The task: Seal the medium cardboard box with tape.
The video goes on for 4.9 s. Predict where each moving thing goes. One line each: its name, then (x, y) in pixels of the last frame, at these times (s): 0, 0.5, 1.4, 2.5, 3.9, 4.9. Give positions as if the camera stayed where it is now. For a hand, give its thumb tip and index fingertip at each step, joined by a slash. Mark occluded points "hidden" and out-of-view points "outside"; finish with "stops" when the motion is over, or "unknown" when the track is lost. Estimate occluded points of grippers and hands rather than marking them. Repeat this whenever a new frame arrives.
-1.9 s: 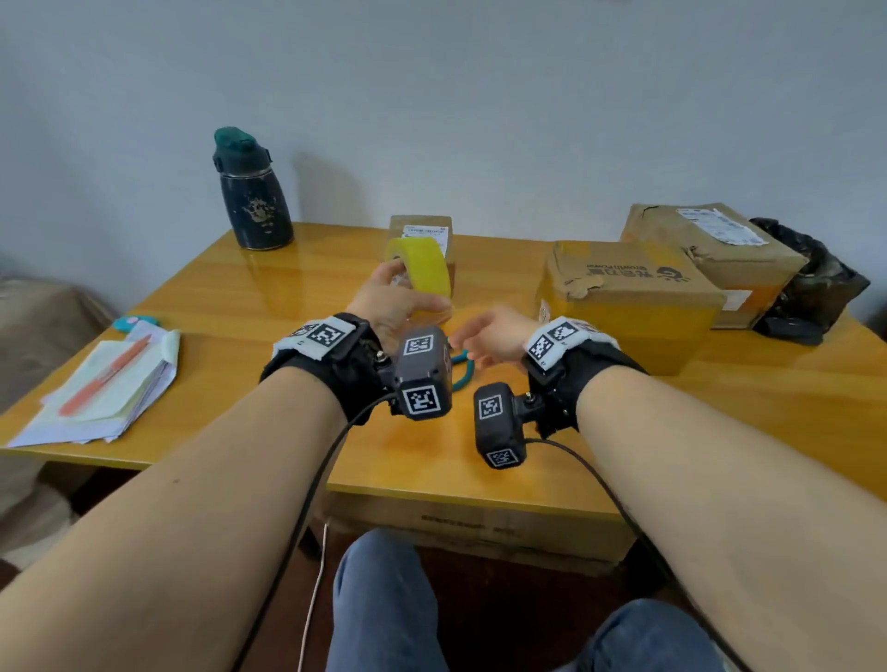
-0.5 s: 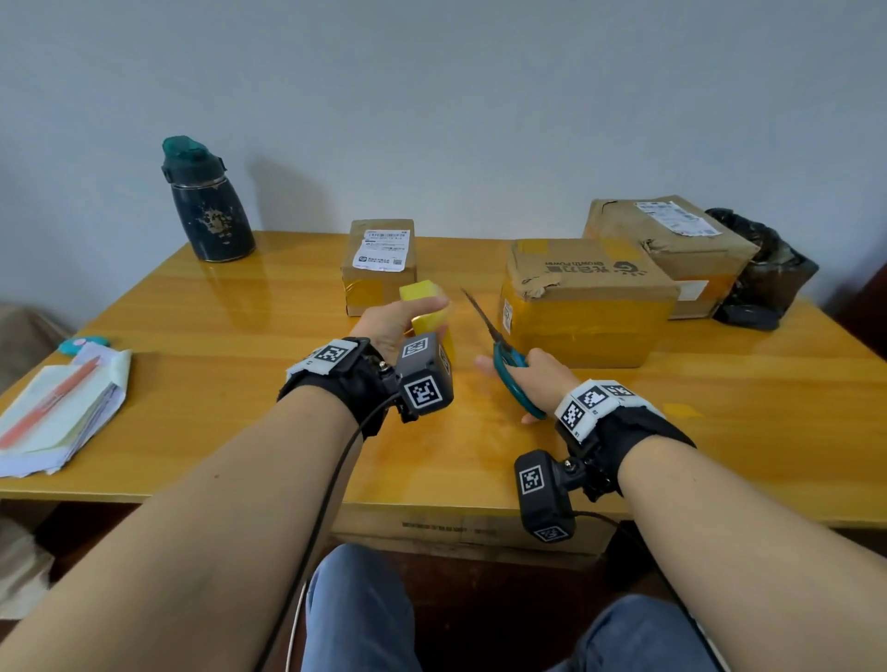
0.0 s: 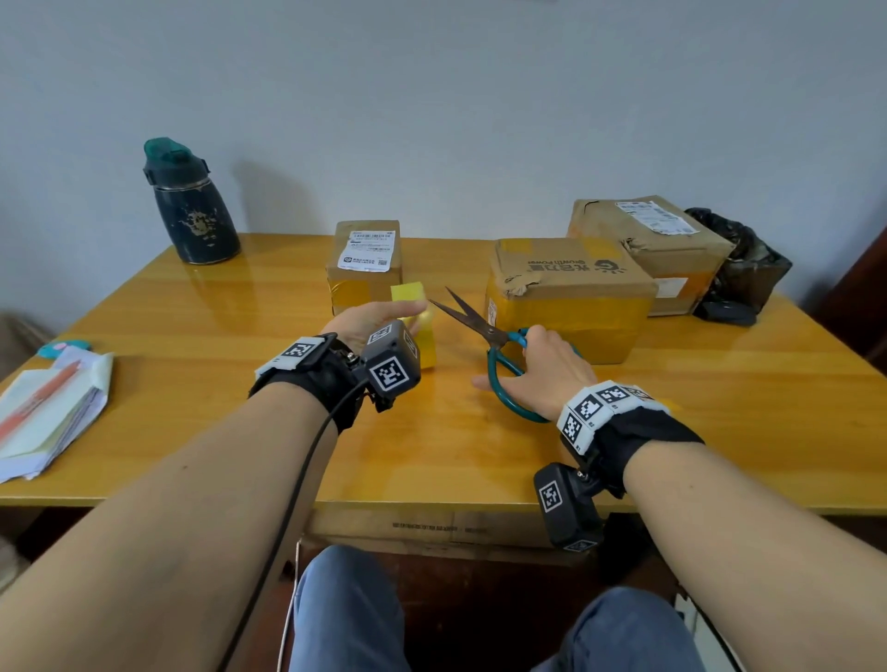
yellow tape roll: (413, 321) (418, 330) (426, 336) (432, 341) (442, 350) (433, 355)
teal-handled scissors: (499, 344) (508, 341) (492, 321) (500, 330) (508, 329) (505, 338)
left hand: (427, 308)/(405, 318) (439, 310)/(412, 315) (442, 354)/(425, 320) (442, 370)/(427, 323) (446, 380)/(458, 335) (438, 384)/(443, 336)
right hand: (471, 377)/(524, 346) (481, 388)/(529, 335) (466, 361)/(515, 311) (483, 350)/(529, 326) (486, 346)/(538, 313) (492, 352)/(540, 339)

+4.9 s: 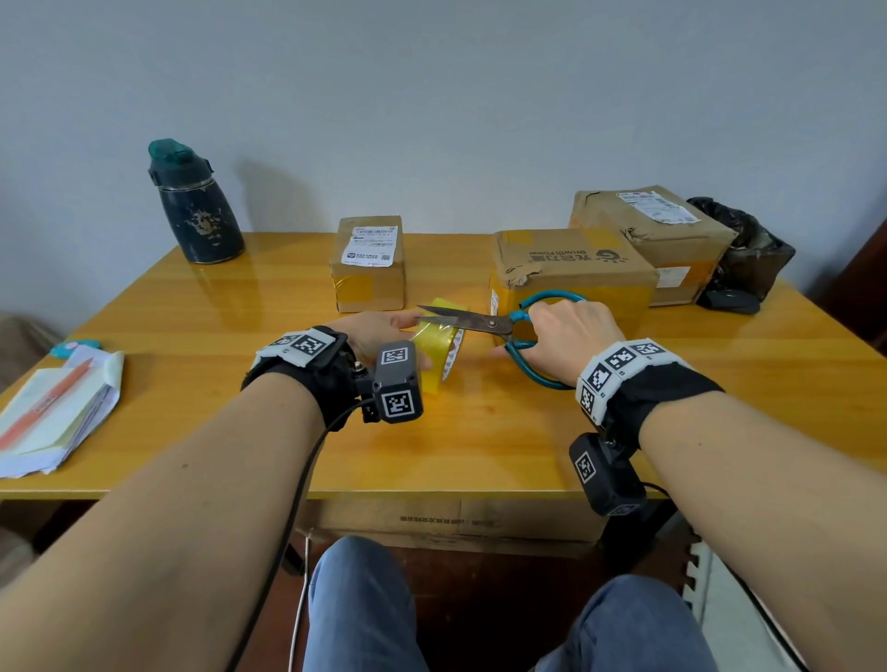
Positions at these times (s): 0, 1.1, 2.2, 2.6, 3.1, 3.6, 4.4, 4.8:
yellow tape roll: (438, 345) (392, 344) hidden hidden hidden (446, 333) stops
teal-handled scissors: (509, 328) (511, 369) (524, 380) stops
strip of clear tape: hidden hidden (482, 326) (505, 328) (528, 337) (551, 316) (533, 267) (529, 258)
left hand: (443, 374)/(447, 327) (386, 367)/(393, 308) (467, 355)/(491, 312) (481, 329)/(513, 299) (493, 329)/(545, 268) (516, 303)/(577, 234) (504, 270)/(544, 195) (508, 277)/(535, 182)
right hand: (496, 342)/(543, 329) (518, 384)/(540, 378) (512, 296)/(503, 329) (523, 291)/(510, 316) (541, 336)/(547, 337) (547, 331)/(560, 336) (539, 262)/(534, 272) (526, 249)/(534, 251)

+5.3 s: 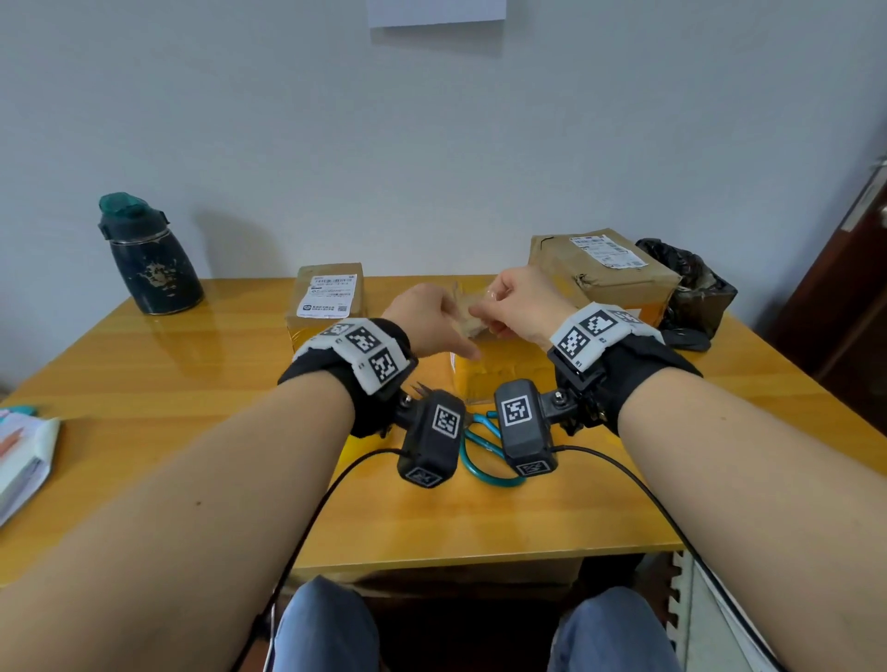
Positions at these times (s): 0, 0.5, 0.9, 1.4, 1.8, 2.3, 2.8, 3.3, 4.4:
strip of clear tape: (470, 317) (474, 315) (476, 312) (470, 310) (468, 311) (462, 295) (463, 290) (458, 283) (442, 293)
left hand: (482, 350)/(459, 316) (457, 335)/(456, 318) (457, 322)/(458, 314) (456, 319)/(451, 316) (458, 305)/(455, 312) (440, 286)/(440, 292) (446, 318)/(451, 312) (439, 314)/(449, 302) (433, 304)/(435, 294)
right hand: (469, 309)/(482, 307) (488, 294)/(500, 312) (493, 293)/(505, 314) (481, 297)/(493, 310) (473, 287)/(486, 295) (485, 299)/(475, 265) (481, 308)/(468, 252) (475, 311)/(467, 246) (460, 317)/(471, 281)

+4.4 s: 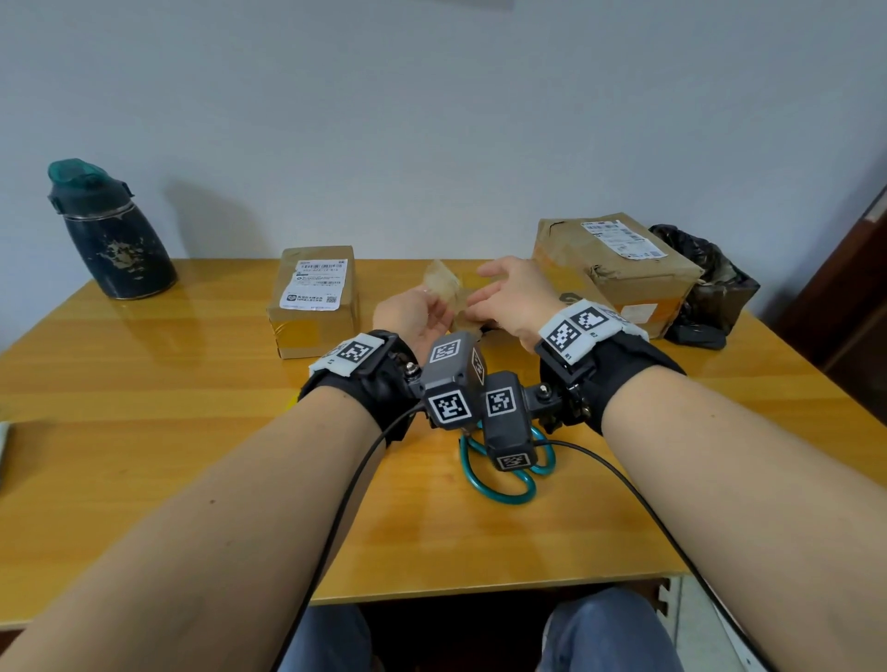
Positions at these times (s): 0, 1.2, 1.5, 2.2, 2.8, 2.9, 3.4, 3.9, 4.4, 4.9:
strip of clear tape: (445, 287) (465, 288) (474, 288) (475, 301) (487, 305) (489, 306) (491, 308) (496, 305) (492, 314) (491, 317)
left hand: (435, 299)/(437, 288) (464, 307)/(463, 297) (473, 307)/(470, 295) (478, 321)/(477, 311) (486, 321)/(482, 312) (485, 322)/(482, 313) (486, 320)/(485, 314) (479, 313)/(476, 312) (474, 323)/(468, 322) (481, 325)/(473, 329)
right hand: (465, 315)/(477, 273) (484, 309)/(488, 297) (489, 315)/(492, 301) (490, 313)/(486, 307) (497, 324)/(501, 316) (502, 324)/(506, 312) (490, 301)/(507, 308) (509, 301)/(516, 309) (498, 305)/(511, 316) (503, 311)/(518, 320)

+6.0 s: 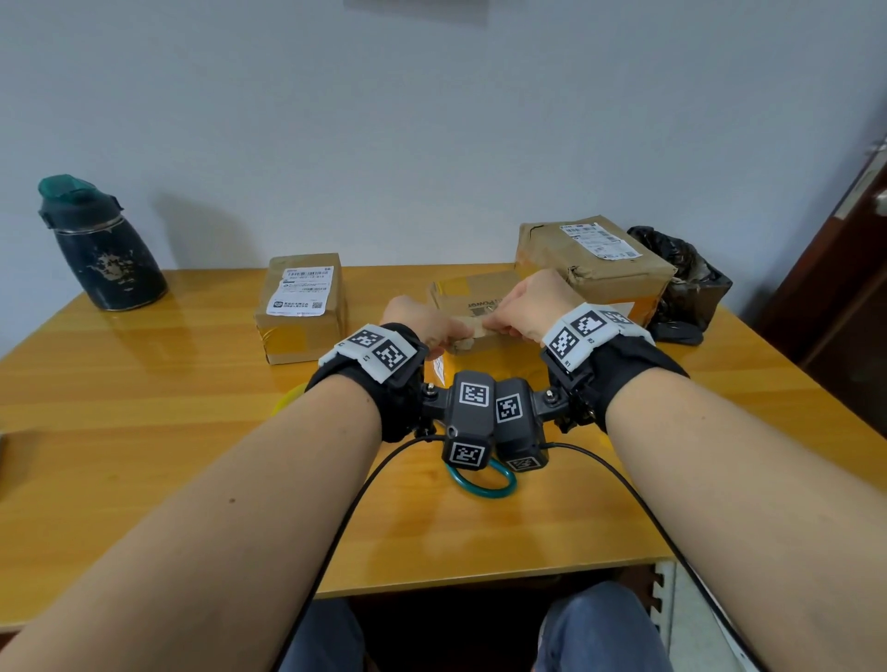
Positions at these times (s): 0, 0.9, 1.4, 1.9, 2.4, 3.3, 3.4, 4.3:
strip of clear tape: (474, 327) (472, 329) (473, 329) (485, 327) (491, 322) stops
left hand: (472, 330)/(453, 334) (471, 332)/(441, 335) (435, 319)/(442, 294) (485, 377)/(498, 314) (485, 388)/(503, 309) (491, 326)/(486, 339) (491, 325)/(486, 339) (492, 343)/(482, 309)
right hand: (484, 319)/(505, 316) (481, 321)/(507, 321) (484, 319)/(520, 327) (502, 323)/(519, 323) (517, 294)/(505, 294) (505, 324)/(499, 315) (506, 326)/(500, 317) (517, 342)/(507, 313)

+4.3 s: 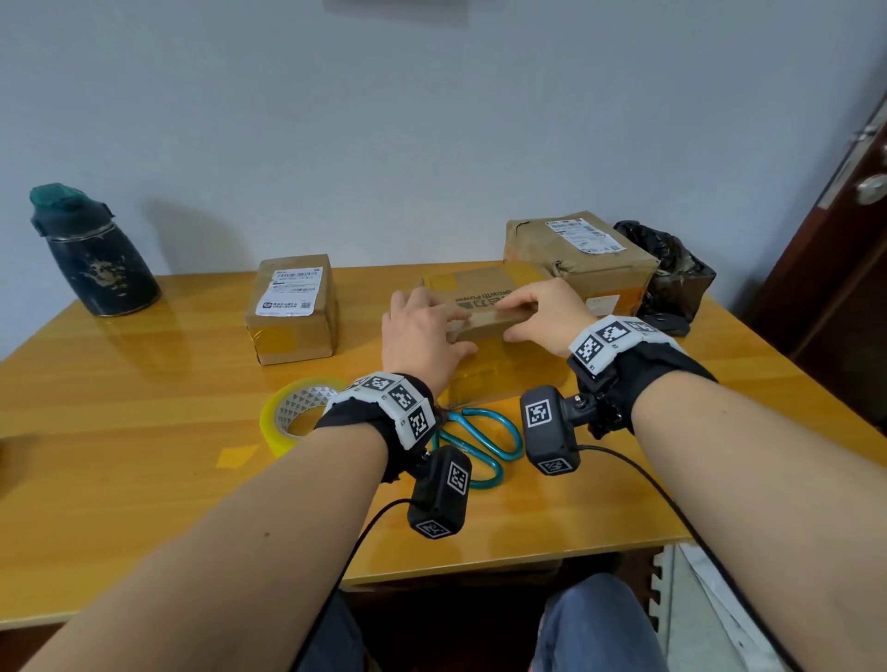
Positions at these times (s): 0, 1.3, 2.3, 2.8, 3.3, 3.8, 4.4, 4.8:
strip of clear tape: (480, 321) (441, 332) (433, 332) (436, 330) (446, 332) (454, 331) (452, 326) (460, 323)
left hand: (476, 336)/(466, 303) (433, 323)/(428, 344) (424, 328)/(428, 322) (408, 361)/(423, 332) (430, 332)/(433, 336) (447, 319)/(435, 328) (443, 315)/(432, 331) (477, 329)/(467, 306)
right hand: (501, 335)/(491, 307) (434, 315)/(429, 321) (431, 333)/(430, 321) (417, 326)/(436, 330) (437, 332)/(440, 321) (438, 337)/(458, 329) (457, 323)/(462, 315) (486, 325)/(473, 315)

